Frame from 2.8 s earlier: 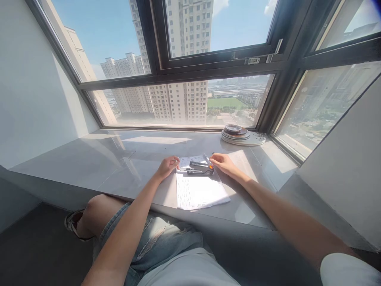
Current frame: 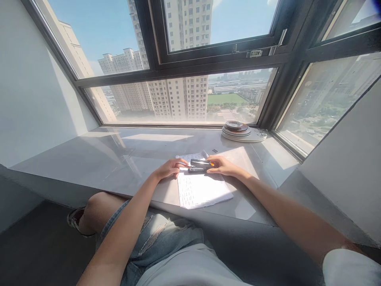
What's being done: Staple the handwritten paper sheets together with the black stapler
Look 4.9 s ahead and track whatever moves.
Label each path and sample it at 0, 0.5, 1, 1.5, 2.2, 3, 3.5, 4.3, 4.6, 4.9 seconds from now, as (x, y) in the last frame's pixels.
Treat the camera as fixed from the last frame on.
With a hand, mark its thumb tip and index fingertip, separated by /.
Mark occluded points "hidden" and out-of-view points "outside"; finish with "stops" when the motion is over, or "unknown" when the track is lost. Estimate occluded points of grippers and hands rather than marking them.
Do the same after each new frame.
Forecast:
black stapler: (201, 166) (199, 168) (199, 168) (196, 169) (205, 174) (144, 182) stops
small strip of staples: (215, 150) (215, 150) (215, 150) (215, 150) (215, 150) (215, 150) hidden hidden hidden (164, 154)
left hand: (181, 172)/(189, 166) (183, 175)/(190, 169) (182, 171)/(187, 166) (187, 170)/(190, 168) (178, 163)/(178, 167) (176, 163)/(180, 166) (177, 163)/(179, 158) (146, 169)/(142, 164) stops
right hand: (208, 172)/(207, 168) (207, 172)/(203, 166) (206, 172)/(207, 167) (203, 172)/(205, 168) (218, 181)/(219, 174) (223, 153)/(223, 153) (217, 161)/(212, 156) (170, 162)/(169, 155) (164, 164)/(162, 156) (169, 165)/(167, 154)

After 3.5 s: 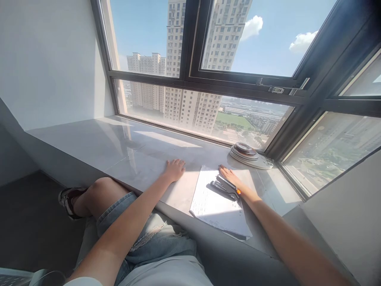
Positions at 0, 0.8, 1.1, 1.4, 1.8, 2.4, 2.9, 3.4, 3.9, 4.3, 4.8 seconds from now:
black stapler: (226, 187) (226, 187) (226, 187) (226, 187) (226, 187) (226, 187) (202, 175) (201, 178) stops
left hand: (184, 168)/(186, 164) (153, 165)/(150, 160) stops
right hand: (221, 176)/(217, 170) (177, 166)/(177, 158) (171, 165)/(170, 158) (175, 168)/(175, 157) (189, 169)/(188, 159) (198, 169)/(195, 162) (203, 180)/(203, 174) (204, 182)/(200, 174) (211, 168)/(208, 172) (211, 170)/(209, 175) (211, 171)/(209, 176)

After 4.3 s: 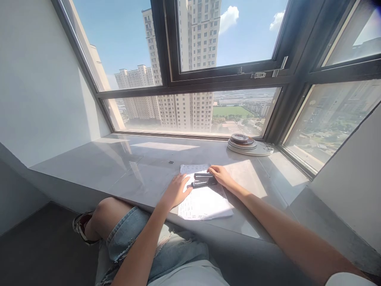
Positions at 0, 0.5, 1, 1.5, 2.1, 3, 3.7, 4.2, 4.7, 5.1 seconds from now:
black stapler: (204, 180) (204, 179) (204, 179) (204, 179) (203, 178) (199, 173) (198, 174) (199, 173) (203, 172) (202, 174)
right hand: (210, 169)/(209, 174) (210, 170)/(210, 175) (209, 170)/(209, 175) (209, 169)/(211, 175) (205, 180)/(204, 176) (207, 175)/(199, 172) (207, 176)/(197, 176) (207, 174)/(198, 173) (207, 175)/(203, 171) (202, 179)/(202, 174)

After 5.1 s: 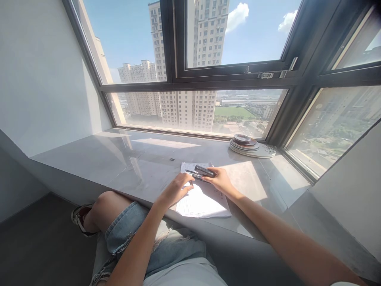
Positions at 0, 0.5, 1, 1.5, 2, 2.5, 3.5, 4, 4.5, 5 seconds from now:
small strip of staples: hidden hidden hidden hidden hidden hidden (215, 163) (222, 166) (226, 163) (226, 162)
left hand: (192, 187)/(195, 182) (192, 187)/(193, 180) (192, 187)/(194, 176) (193, 188)/(195, 178) (188, 184)/(191, 182) (188, 188)/(195, 185) (184, 186)/(193, 185) (184, 186)/(193, 185) (184, 186)/(193, 185) (183, 182)/(189, 183)
right hand: (203, 177)/(202, 173) (203, 173)/(203, 163) (197, 186)/(193, 189) (197, 184)/(196, 188) (199, 182)/(197, 186) (197, 187)/(196, 190) (221, 164)/(218, 167) (226, 173)/(224, 171) (227, 170)/(227, 168) (226, 168)/(227, 160)

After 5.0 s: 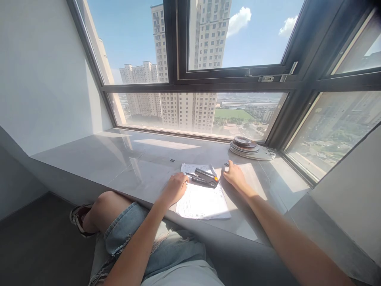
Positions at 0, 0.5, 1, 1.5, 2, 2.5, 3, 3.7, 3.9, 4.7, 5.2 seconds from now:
small strip of staples: (172, 160) (173, 160) (171, 166) (169, 167) (173, 168) (177, 169) (182, 170) stops
left hand: (183, 184)/(189, 184) (172, 166)/(175, 159) (169, 167)/(174, 164) (169, 167)/(172, 166) (172, 165)/(176, 163) (175, 164)/(178, 164) (189, 172)/(190, 169) (189, 174)/(191, 174) (189, 174)/(191, 174) (188, 174)/(188, 175) (184, 170)/(185, 173)
right hand: (227, 170)/(227, 162) (214, 171)/(211, 170) (213, 172)/(211, 172) (213, 171)/(210, 172) (213, 172)/(211, 172) (212, 171)/(210, 173) (203, 180)/(202, 171) stops

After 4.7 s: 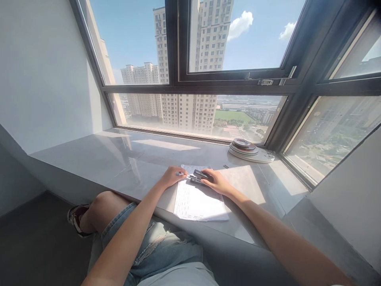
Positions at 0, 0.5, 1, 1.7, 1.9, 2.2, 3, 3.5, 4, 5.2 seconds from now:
black stapler: (201, 177) (201, 178) (201, 177) (202, 178) (202, 177) (202, 177) (217, 168) (217, 175) (212, 178) (209, 181)
handwritten paper sheets: (199, 195) (199, 195) (199, 195) (199, 195) (199, 195) (199, 195) (197, 188) (190, 185) stops
left hand: (187, 175)/(187, 176) (183, 170)/(184, 174) (185, 174)/(186, 175) (186, 179)/(191, 175) (187, 182)/(193, 175) (188, 184)/(195, 176) (182, 176)/(187, 172) (177, 174)/(184, 174) (198, 191)/(207, 188) (202, 193)/(208, 192)
right hand: (202, 180)/(200, 173) (203, 181)/(201, 173) (202, 180)/(201, 174) (202, 180)/(201, 175) (201, 180)/(201, 175) (201, 180)/(202, 177) (222, 170)/(217, 164) (224, 179)/(218, 175) (214, 179)/(213, 178) (209, 171)/(213, 181)

